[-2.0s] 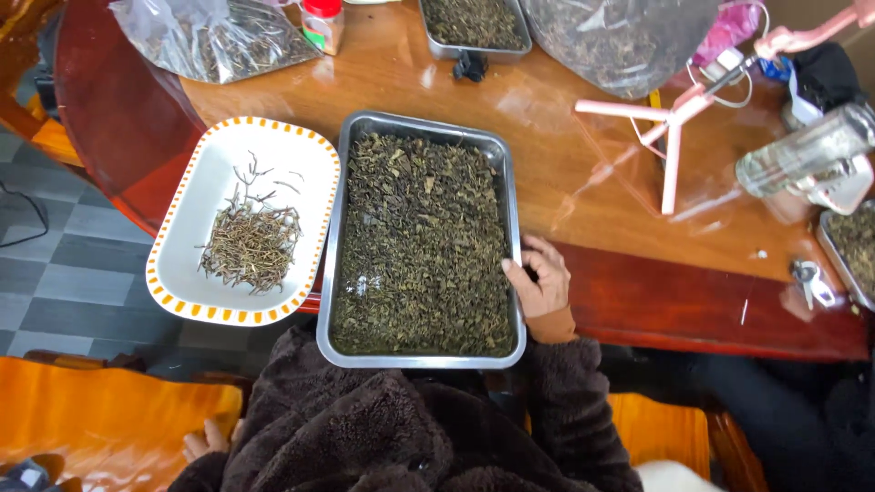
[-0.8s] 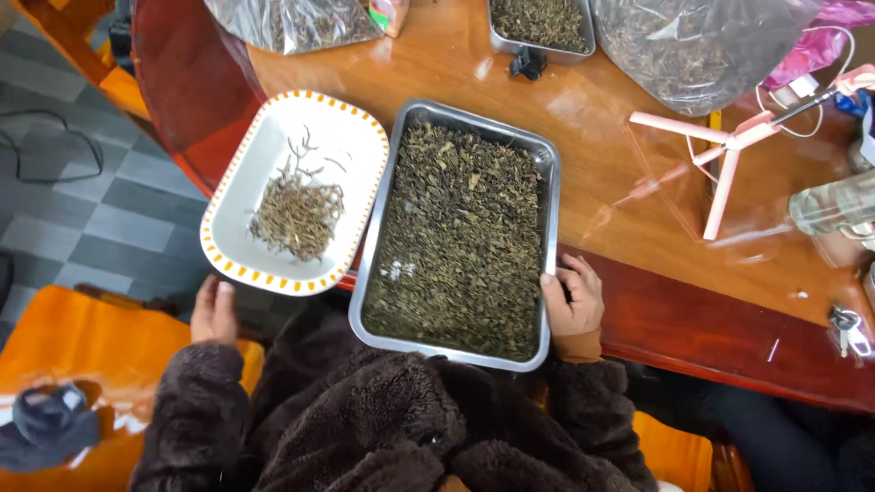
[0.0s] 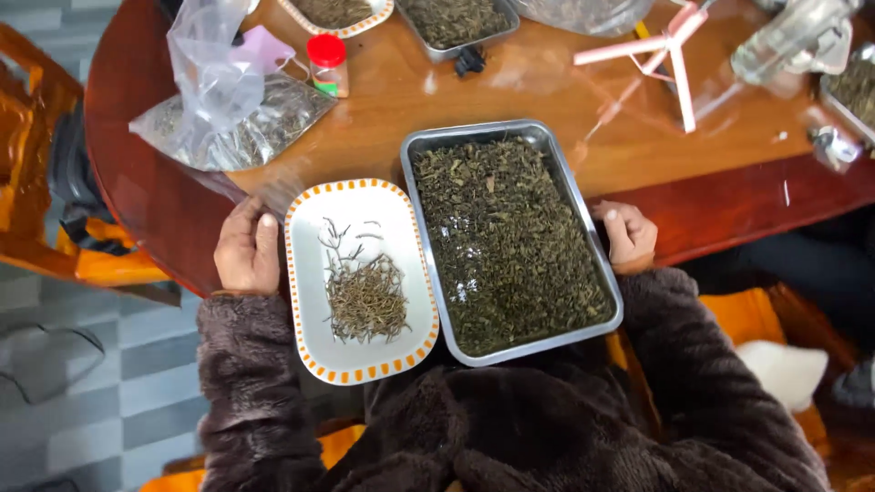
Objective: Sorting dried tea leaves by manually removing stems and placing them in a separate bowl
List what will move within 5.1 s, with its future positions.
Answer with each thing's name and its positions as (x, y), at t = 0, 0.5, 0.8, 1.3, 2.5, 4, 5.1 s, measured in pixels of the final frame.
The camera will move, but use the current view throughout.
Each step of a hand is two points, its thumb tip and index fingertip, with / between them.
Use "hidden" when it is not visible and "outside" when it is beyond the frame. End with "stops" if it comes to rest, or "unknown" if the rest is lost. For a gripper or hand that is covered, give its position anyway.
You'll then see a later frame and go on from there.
left hand: (268, 216)/(260, 198) (238, 224)/(237, 212) (326, 329)/(315, 310) (527, 352)/(530, 340) (538, 360)/(533, 344) (532, 351)/(530, 346) (531, 297)/(526, 292)
right hand: (607, 210)/(596, 214) (588, 227)/(593, 218) (593, 221)/(599, 199) (536, 192)/(529, 195) (545, 230)/(532, 229) (463, 271)/(463, 266) (525, 288)/(531, 291)

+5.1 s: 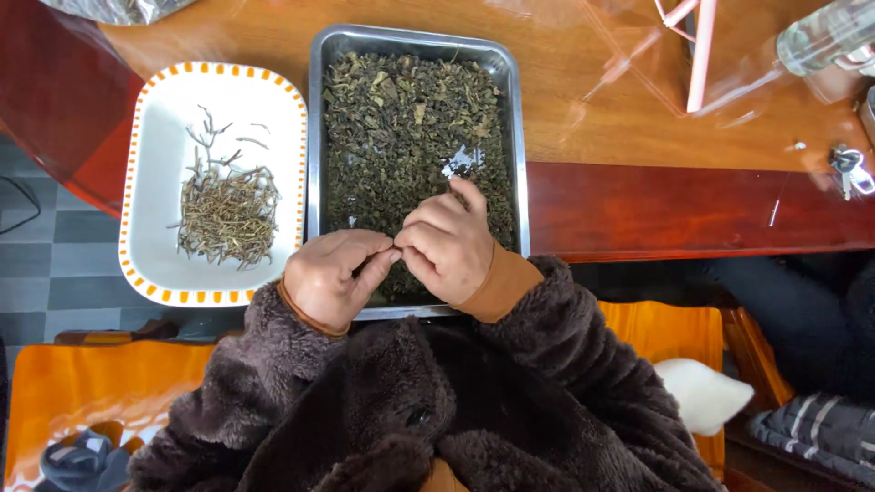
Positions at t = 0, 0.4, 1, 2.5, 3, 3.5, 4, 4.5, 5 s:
left hand: (397, 253)/(394, 247) (318, 231)/(323, 236) (249, 221)/(244, 213) (406, 270)/(407, 268) (264, 224)/(266, 229) (309, 242)/(312, 236) (392, 310)/(400, 306) (395, 306)/(401, 304) (410, 246)/(414, 236)
right hand: (397, 242)/(402, 247) (476, 168)/(479, 170) (495, 166)/(491, 168) (410, 272)/(423, 262) (487, 219)/(485, 218) (460, 213)/(439, 211) (488, 253)/(492, 254) (432, 227)/(426, 221) (430, 227)/(431, 226)

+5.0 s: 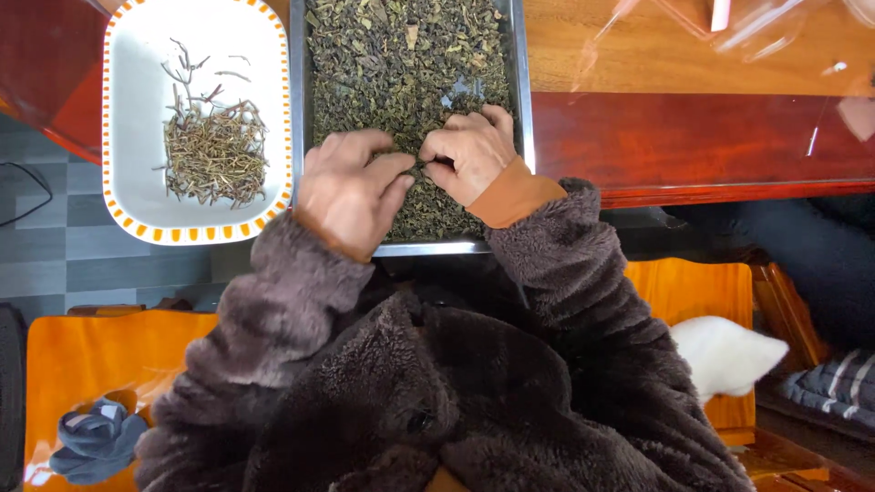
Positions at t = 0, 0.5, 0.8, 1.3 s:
small dried tea stem: (418, 164) (434, 158) (434, 167) (439, 169)
left hand: (407, 179)/(410, 168) (382, 148)/(385, 157) (376, 149)/(388, 147) (385, 156)/(390, 159)

